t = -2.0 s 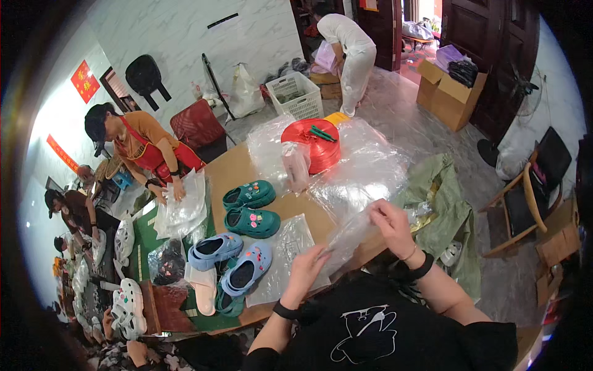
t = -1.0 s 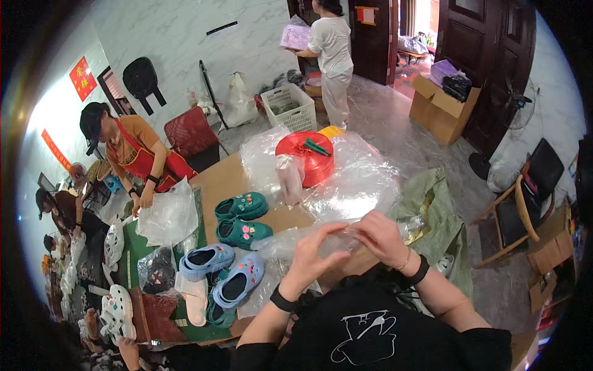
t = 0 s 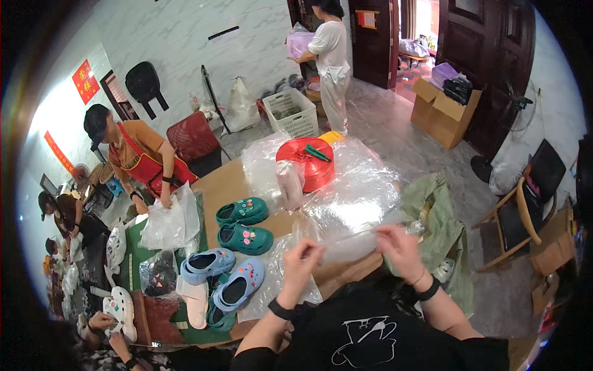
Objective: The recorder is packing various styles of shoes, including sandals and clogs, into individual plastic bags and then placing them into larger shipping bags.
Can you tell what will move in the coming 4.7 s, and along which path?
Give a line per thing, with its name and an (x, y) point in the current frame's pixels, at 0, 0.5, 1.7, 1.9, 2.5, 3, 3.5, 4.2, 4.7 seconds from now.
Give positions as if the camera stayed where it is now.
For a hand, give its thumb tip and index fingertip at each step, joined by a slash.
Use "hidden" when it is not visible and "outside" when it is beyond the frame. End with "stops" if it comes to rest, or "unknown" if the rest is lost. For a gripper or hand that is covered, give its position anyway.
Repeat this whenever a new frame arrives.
clear plastic bag: (347, 245) (357, 260) (326, 256) (327, 240) (344, 247) (336, 248) (314, 247) (292, 259) (305, 247)
left hand: (321, 250)/(319, 251) (336, 280)/(334, 273) (313, 286)/(309, 274) (294, 274)/(294, 272) (290, 280)/(288, 270) (268, 260)/(269, 255) (257, 284)/(253, 270) (274, 282)/(269, 272) (193, 273)/(188, 272)
right hand: (381, 241)/(381, 227) (382, 235)/(380, 234) (360, 234)/(355, 230) (367, 225)/(362, 225) (401, 210)/(394, 209) (402, 213)/(399, 213) (386, 256)/(383, 254) (338, 276)/(333, 273) (239, 288)/(245, 296)

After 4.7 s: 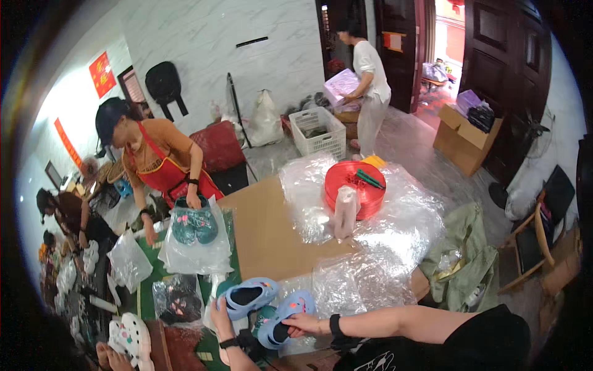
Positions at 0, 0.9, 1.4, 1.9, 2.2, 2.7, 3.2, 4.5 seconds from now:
clear plastic bag: (359, 283) (359, 283) (359, 283) (371, 276) (365, 282) (347, 296) (342, 302) (396, 280)
light blue clog with charms: (248, 296) (291, 294) (391, 267) (411, 284) (417, 286) (393, 264) (405, 267) (366, 288)
light blue clog with charms: (286, 319) (330, 295) (423, 260) (436, 274) (437, 273) (421, 251) (433, 252) (398, 274)
left hand: (223, 300)/(215, 298) (313, 334)/(285, 326) (403, 306)/(382, 294) (397, 297)/(391, 292) (378, 301)/(375, 298) (352, 316)/(351, 315) (348, 316)/(346, 314) (430, 310)/(434, 304)
right hand: (282, 320)/(285, 327) (312, 302)/(324, 297) (409, 271)/(414, 267) (427, 287)/(432, 282) (434, 287)/(434, 281) (409, 265)/(414, 257) (424, 268)/(429, 264) (395, 294)/(392, 283)

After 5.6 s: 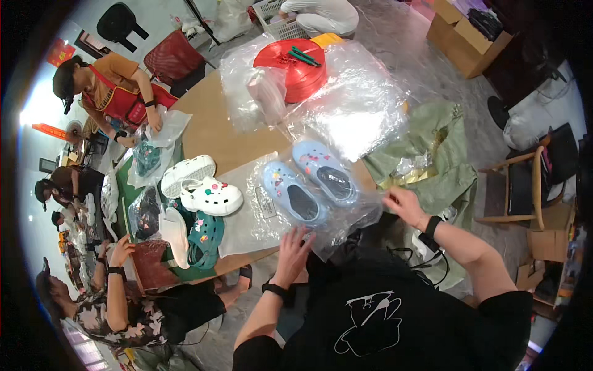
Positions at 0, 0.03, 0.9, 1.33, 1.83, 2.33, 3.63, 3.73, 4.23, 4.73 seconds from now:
clear plastic bag: (320, 193) (319, 194) (318, 194) (316, 189) (311, 187) (313, 186) (312, 183) (309, 183) (360, 204) (506, 245)
light blue clog with charms: (292, 193) (292, 193) (292, 193) (292, 193) (293, 193) (297, 193) (294, 191) (292, 192) (340, 213) (488, 249)
light blue clog with charms: (325, 173) (325, 173) (325, 173) (325, 173) (325, 174) (327, 174) (324, 173) (322, 173) (373, 188) (503, 248)
green woven sack: (445, 213) (445, 213) (445, 213) (445, 213) (445, 213) (445, 213) (445, 213) (445, 213) (445, 213) (452, 236)
left hand: (303, 250)/(311, 235) (305, 252)/(314, 237) (302, 238)/(301, 235) (321, 241)/(317, 236) (338, 222)/(335, 218) (343, 226)/(344, 220) (339, 211)/(339, 207) (336, 214)/(338, 206) (287, 199)/(289, 193) (404, 231)/(402, 218)
right hand: (384, 204)/(388, 201) (384, 196)/(389, 194) (378, 206)/(372, 189) (364, 200)/(367, 200) (347, 208)/(352, 210) (350, 207)/(352, 210) (343, 214)/(344, 206) (342, 211)/(344, 207) (378, 209)/(383, 205) (476, 278)/(477, 281)

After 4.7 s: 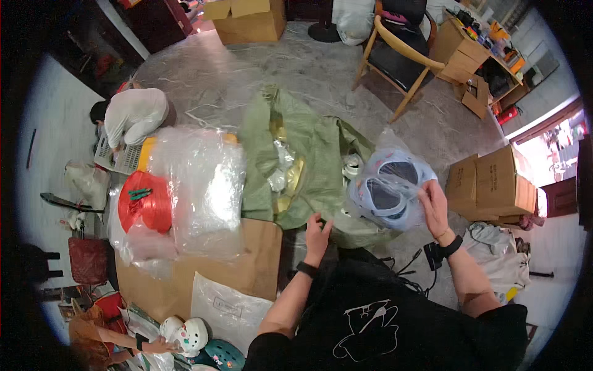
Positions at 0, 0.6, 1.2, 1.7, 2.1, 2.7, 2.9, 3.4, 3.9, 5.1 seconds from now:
clear plastic bag: (391, 185) (368, 181) (364, 183) (363, 188) stops
light blue clog with charms: (382, 199) (358, 197) (358, 191) (355, 197) stops
light blue clog with charms: (403, 172) (374, 174) (367, 171) stops
green woven sack: (363, 190) (387, 162) (355, 183) (356, 186) (346, 196) stops
left hand: (331, 221)/(320, 214) (339, 181)/(339, 183) (328, 185)/(325, 186) (335, 188)/(330, 185) (288, 262)/(283, 259) (242, 350)/(241, 347) (225, 363)/(223, 359) (234, 367)/(234, 364) (221, 359)/(218, 358) (232, 364)/(225, 361)
right hand: (422, 192)/(426, 192) (387, 211)/(385, 207) (395, 188)/(394, 174) (419, 169)/(421, 163) (409, 168)/(410, 161) (319, 203)/(312, 199) (279, 249)/(279, 246) (260, 274)/(262, 273) (257, 277)/(259, 276) (253, 268)/(253, 266)

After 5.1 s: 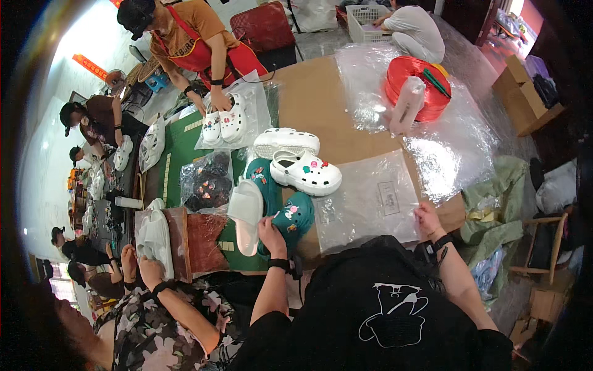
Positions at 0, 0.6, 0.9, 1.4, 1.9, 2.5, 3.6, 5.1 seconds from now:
teal clog with charms: (291, 221) (289, 218) (277, 231) (304, 241) (395, 222) (395, 236) (396, 190) (496, 183)
teal clog with charms: (262, 181) (262, 181) (262, 197) (307, 178) (376, 177) (376, 182) (365, 178) (471, 192)
clear plastic bag with printed label: (367, 199) (390, 195) (408, 185) (398, 189) (409, 185) (409, 185) (409, 185) (396, 186)
white slide sandal: (244, 199) (244, 199) (244, 199) (244, 199) (244, 199) (316, 206) (298, 214) (298, 214)
left hand: (273, 227)/(273, 218) (266, 218)/(270, 209) (252, 228)/(251, 218) (281, 232)/(281, 220) (376, 209)/(375, 202) (341, 211)/(343, 201) (354, 199)/(343, 191) (399, 235)/(398, 230)
right hand: (412, 213)/(412, 211) (441, 201)/(440, 201) (433, 223)/(431, 220) (419, 225)/(416, 235) (438, 224)/(435, 229) (401, 230)/(410, 218) (394, 209)/(399, 204) (489, 200)/(491, 197)

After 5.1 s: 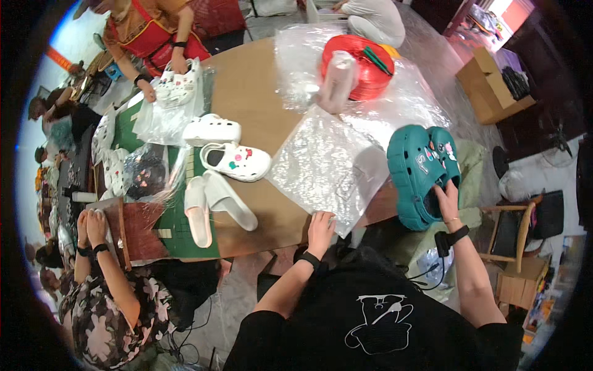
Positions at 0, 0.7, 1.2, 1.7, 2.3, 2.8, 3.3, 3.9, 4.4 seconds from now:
teal clog with charms: (444, 167) (415, 203) (434, 183) (417, 192) (417, 198) (411, 196) (400, 195) (386, 198) (385, 199)
teal clog with charms: (415, 176) (392, 226) (405, 197) (387, 210) (387, 211) (382, 208) (374, 212) (371, 223) (374, 222)
clear plastic bag with printed label: (326, 169) (332, 166) (334, 169) (336, 169) (343, 167) (345, 168) (337, 172) (337, 173) (345, 173)
left hand: (333, 221)/(332, 216) (345, 210)/(345, 208) (341, 202)/(339, 199) (356, 196)/(355, 191) (339, 192)/(338, 190) (354, 195)/(351, 191) (356, 205)/(355, 197) (358, 189)/(354, 181) (369, 185)/(368, 179)
right hand: (435, 185)/(438, 182) (412, 227)/(420, 223) (423, 205)/(431, 205) (407, 217)/(415, 214) (404, 214)/(409, 206) (395, 215)/(400, 210) (386, 216)/(391, 211) (374, 224)/(377, 218) (372, 222)/(374, 218)

